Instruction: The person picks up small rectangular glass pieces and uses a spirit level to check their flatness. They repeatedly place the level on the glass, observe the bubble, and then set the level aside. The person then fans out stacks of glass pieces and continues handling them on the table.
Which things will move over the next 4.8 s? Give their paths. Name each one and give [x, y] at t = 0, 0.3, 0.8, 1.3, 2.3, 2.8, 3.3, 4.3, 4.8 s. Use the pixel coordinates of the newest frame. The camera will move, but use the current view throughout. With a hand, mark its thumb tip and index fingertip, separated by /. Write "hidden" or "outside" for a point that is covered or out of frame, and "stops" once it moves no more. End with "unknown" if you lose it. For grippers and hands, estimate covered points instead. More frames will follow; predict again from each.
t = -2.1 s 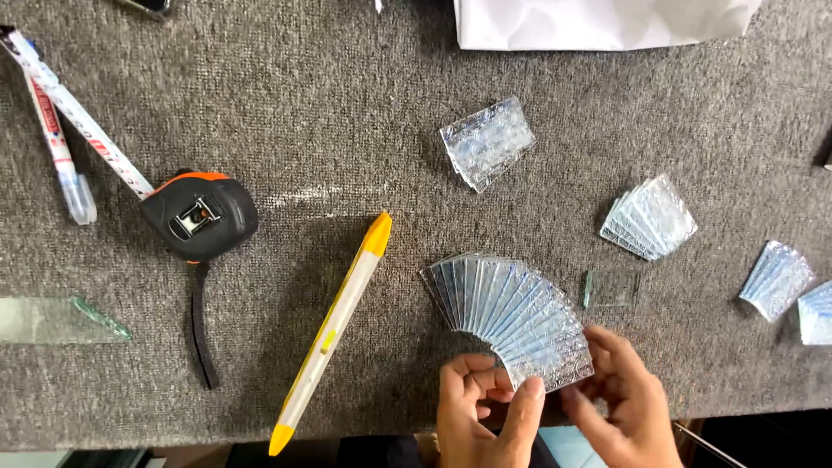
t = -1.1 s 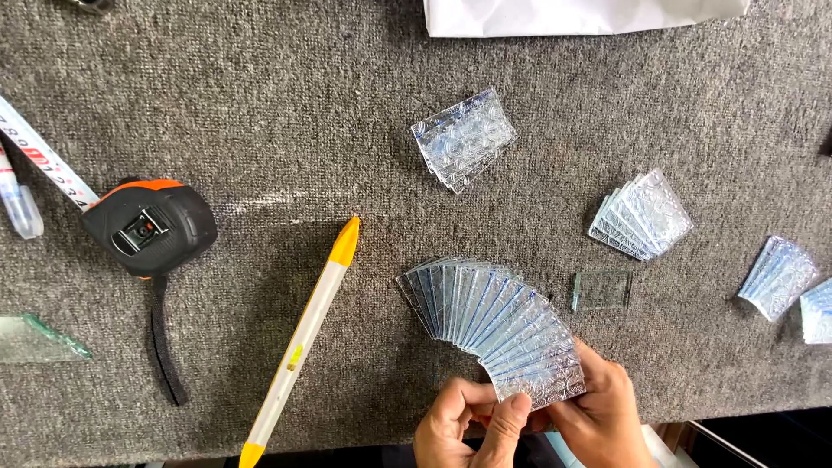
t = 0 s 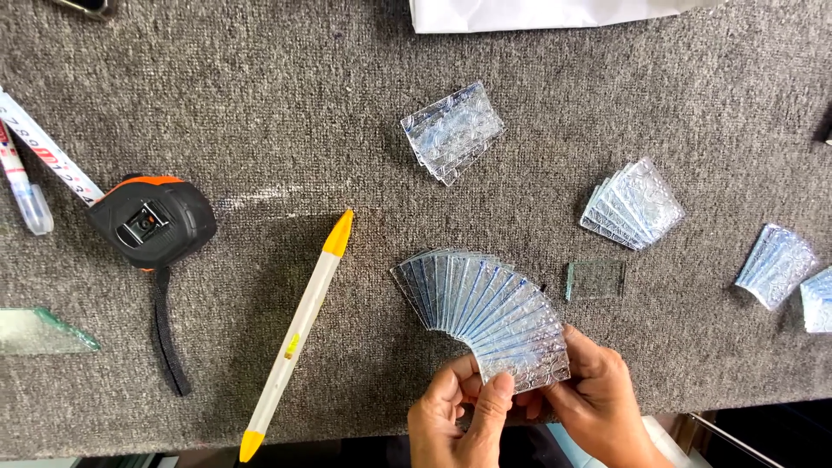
small fanned stack of textured glass: [523, 348] [498, 366] [404, 382] [448, 387] [448, 387] [448, 387] [448, 387] [448, 387] [431, 389]
large fanned stack of textured glass: [449, 291] [449, 291] [449, 291] [449, 291] [455, 315] [470, 315] [483, 311] [479, 289] [479, 289]
small clear glass rectangle: hidden hidden [572, 338] [594, 334] [613, 317] [613, 317] [613, 317] [603, 335] [615, 336]
left hand: [507, 377]/[502, 360] [485, 398]/[479, 384] [387, 399]/[359, 386] [479, 365]/[552, 253] [460, 340]/[525, 263] [468, 338]/[531, 266] [470, 348]/[536, 263] [454, 415]/[445, 366] [461, 420]/[383, 370]
right hand: [536, 373]/[532, 374] [520, 368]/[516, 349] [563, 349]/[563, 337] [574, 352]/[602, 296] [528, 335]/[523, 254] [527, 329]/[518, 257] [523, 328]/[513, 261] [602, 374]/[634, 331] [606, 372]/[637, 337]

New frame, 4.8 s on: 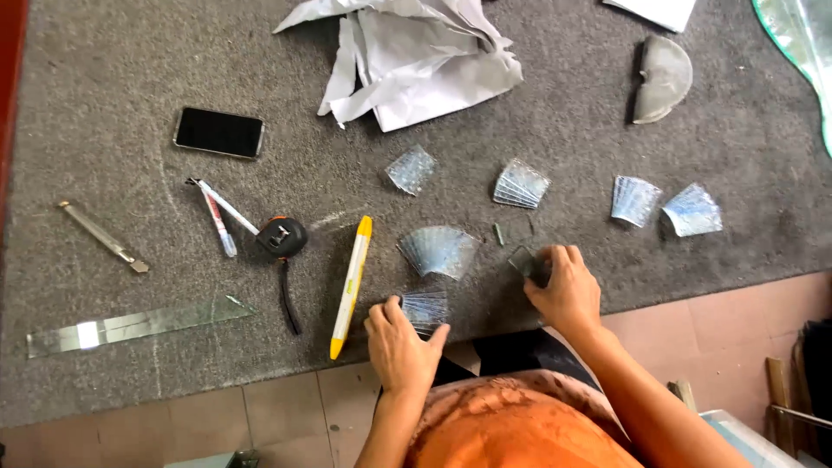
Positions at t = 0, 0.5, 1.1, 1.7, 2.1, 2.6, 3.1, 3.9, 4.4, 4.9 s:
small fanned stack of textured glass: [424, 311] [423, 312] [496, 275] [486, 280] [473, 272] stops
small clear glass rectangle: [526, 263] [570, 260] hidden hidden hidden hidden [552, 259] stops
small clear glass rectangle: [515, 230] [515, 230] [515, 230] [515, 230] [515, 230] [515, 230] [513, 229] [513, 255] [506, 261] [504, 264]
left hand: [445, 327]/[394, 301] [447, 323]/[401, 308] [506, 303]/[472, 293] [490, 293]/[472, 295] [475, 284]/[465, 294] [465, 285]/[461, 292] stops
right hand: [525, 284]/[540, 260] [566, 278]/[576, 246] [519, 276]/[516, 276] [504, 267]/[508, 273] [488, 254]/[494, 265] [488, 255]/[490, 265] [522, 242]/[520, 209] [520, 256]/[517, 253] [509, 264]/[500, 257] [508, 266]/[497, 259]

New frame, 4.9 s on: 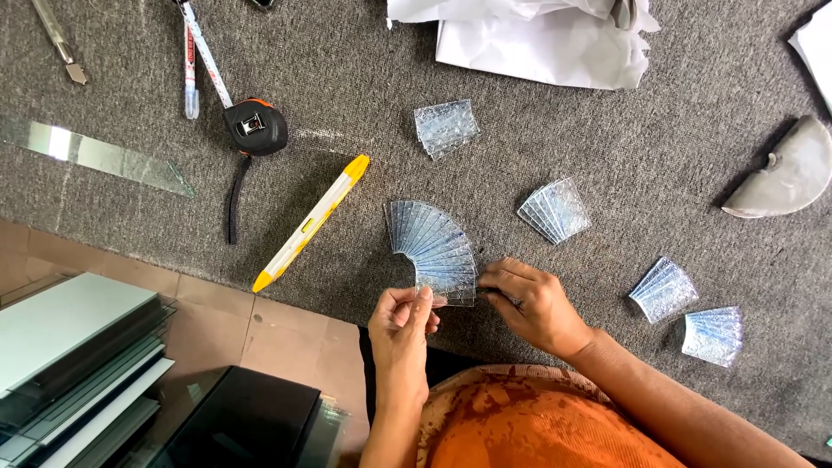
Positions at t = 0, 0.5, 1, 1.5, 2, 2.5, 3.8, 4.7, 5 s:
yellow spirit level: [311, 224] [311, 224] [311, 224] [311, 224] [399, 305] [443, 342] [439, 294] stops
left hand: [428, 290]/[424, 300] [426, 288]/[423, 298] [425, 286]/[420, 293] [314, 262]/[261, 248] [348, 314]/[341, 312] [376, 366]/[370, 325] [361, 291]/[360, 266] [358, 286]/[363, 263] [292, 273]/[325, 253]
right hand: [486, 293]/[478, 280] [480, 291]/[476, 278] [480, 291]/[477, 272] [525, 294]/[523, 273] [532, 375]/[552, 337] [521, 343]/[518, 331] [520, 305]/[520, 281] [516, 302]/[521, 276] [595, 329]/[580, 296]

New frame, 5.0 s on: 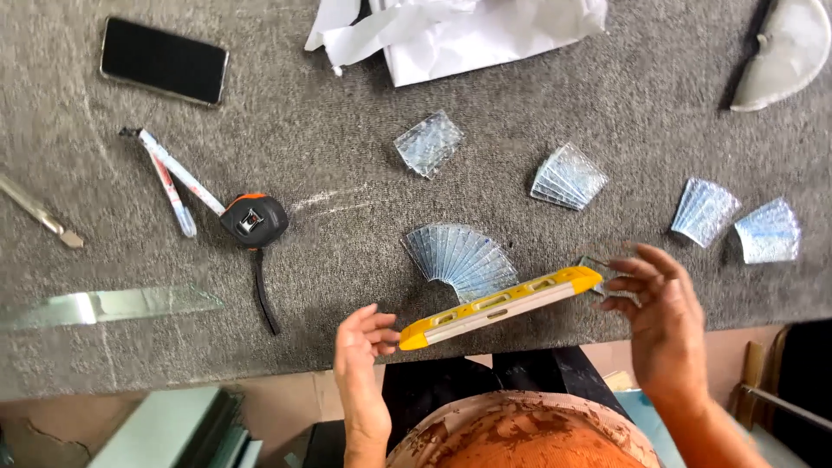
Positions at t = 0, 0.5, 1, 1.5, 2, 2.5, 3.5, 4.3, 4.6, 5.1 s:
yellow spirit level: [499, 308] [499, 308] [499, 308] [499, 308] [502, 302] [502, 294] [349, 250] [400, 327] stops
small clear glass rectangle: [595, 272] [595, 272] [595, 272] [595, 272] [595, 272] [595, 272] [595, 272] [523, 353] [498, 331] [504, 333]
left hand: [360, 347]/[376, 310] [334, 346]/[325, 333] [358, 333]/[297, 313] [453, 374]/[454, 348] [470, 346]/[468, 331] [473, 336]/[472, 327] [337, 311]/[321, 303] [475, 340]/[529, 306] [484, 322]/[531, 296] [488, 313]/[522, 291]
right hand: [672, 284]/[638, 254] [654, 434]/[655, 416] outside [450, 467]/[462, 467] [438, 464]/[450, 462] [431, 462]/[445, 458] [625, 426]/[645, 416] [537, 375]/[567, 367] [517, 355]/[527, 350] [518, 344]/[520, 346]

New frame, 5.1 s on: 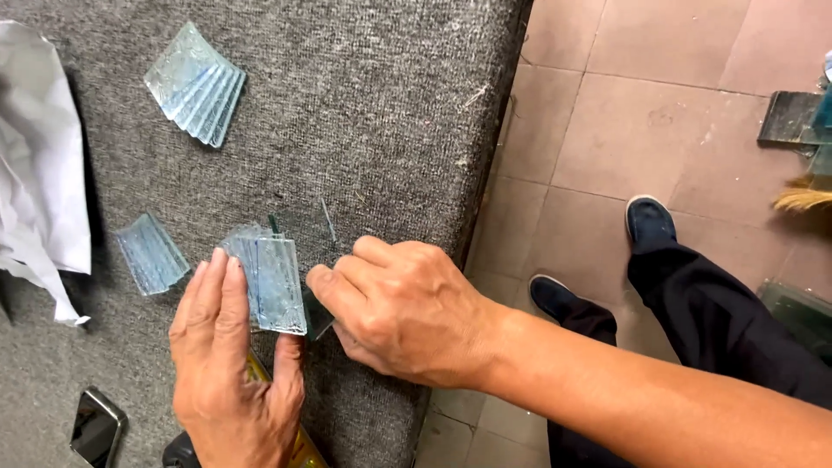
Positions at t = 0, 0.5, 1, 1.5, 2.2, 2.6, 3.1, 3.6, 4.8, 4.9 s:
small fanned stack of textured glass: [274, 285] [275, 285] [275, 288] [275, 288] [275, 288] [275, 286] [266, 283] [290, 270] [313, 228] [308, 234]
small clear glass rectangle: [318, 309] [316, 315] [317, 318] [333, 325] [346, 381] stops
small clear glass rectangle: [307, 224] [307, 224] [307, 224] [307, 224] hidden hidden [316, 300] hidden hidden [278, 141]
left hand: [283, 319]/[234, 266] [280, 316]/[234, 267] [334, 355]/[289, 351] [328, 354]/[324, 355] [315, 325]/[228, 309] [296, 314]/[251, 294] [285, 317]/[241, 289] [306, 333]/[273, 301] [260, 341]/[177, 299] [278, 335]/[152, 285]
right hand: [336, 298]/[339, 296] [328, 308]/[330, 287] [333, 308]/[335, 289] [375, 269]/[338, 252] [315, 258]/[300, 204] [321, 260]/[327, 217] [332, 311]/[349, 268] [325, 302]/[342, 264] [338, 281]/[243, 203] [332, 285]/[241, 210]

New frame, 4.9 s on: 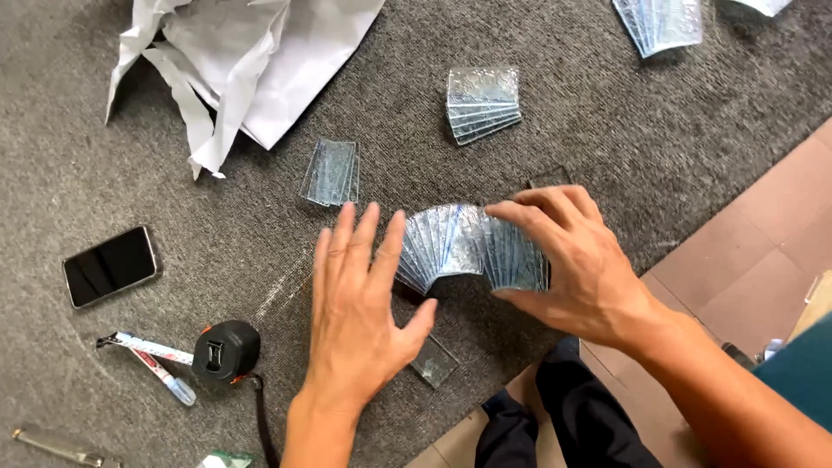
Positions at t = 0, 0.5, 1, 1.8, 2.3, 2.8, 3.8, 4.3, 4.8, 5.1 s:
small fanned stack of textured glass: [516, 252] [617, 155] [623, 154] stops
large fanned stack of textured glass: [438, 243] [455, 246] [425, 248] [438, 260] [436, 255] [434, 260] [443, 264] [445, 262] [419, 260] [445, 266]
small green-edged glass piece: hidden hidden hidden [476, 249] [480, 244] [482, 236] hidden hidden hidden [510, 243]
left hand: [435, 302]/[402, 215] [451, 285]/[446, 184] [436, 285]/[409, 196] [437, 296]/[429, 210] [450, 307]/[419, 189] [448, 298]/[426, 202] [449, 297]/[435, 205] [459, 294]/[438, 210] [442, 291]/[399, 204] [455, 298]/[435, 212]
right hand: [498, 294]/[494, 210] [584, 201]/[612, 106] [465, 244]/[457, 214] [471, 249]/[461, 246] [486, 244]/[464, 246] [469, 275]/[468, 224] [485, 272]/[471, 215] [486, 280]/[471, 189] [498, 258]/[493, 200] [510, 258]/[495, 206]

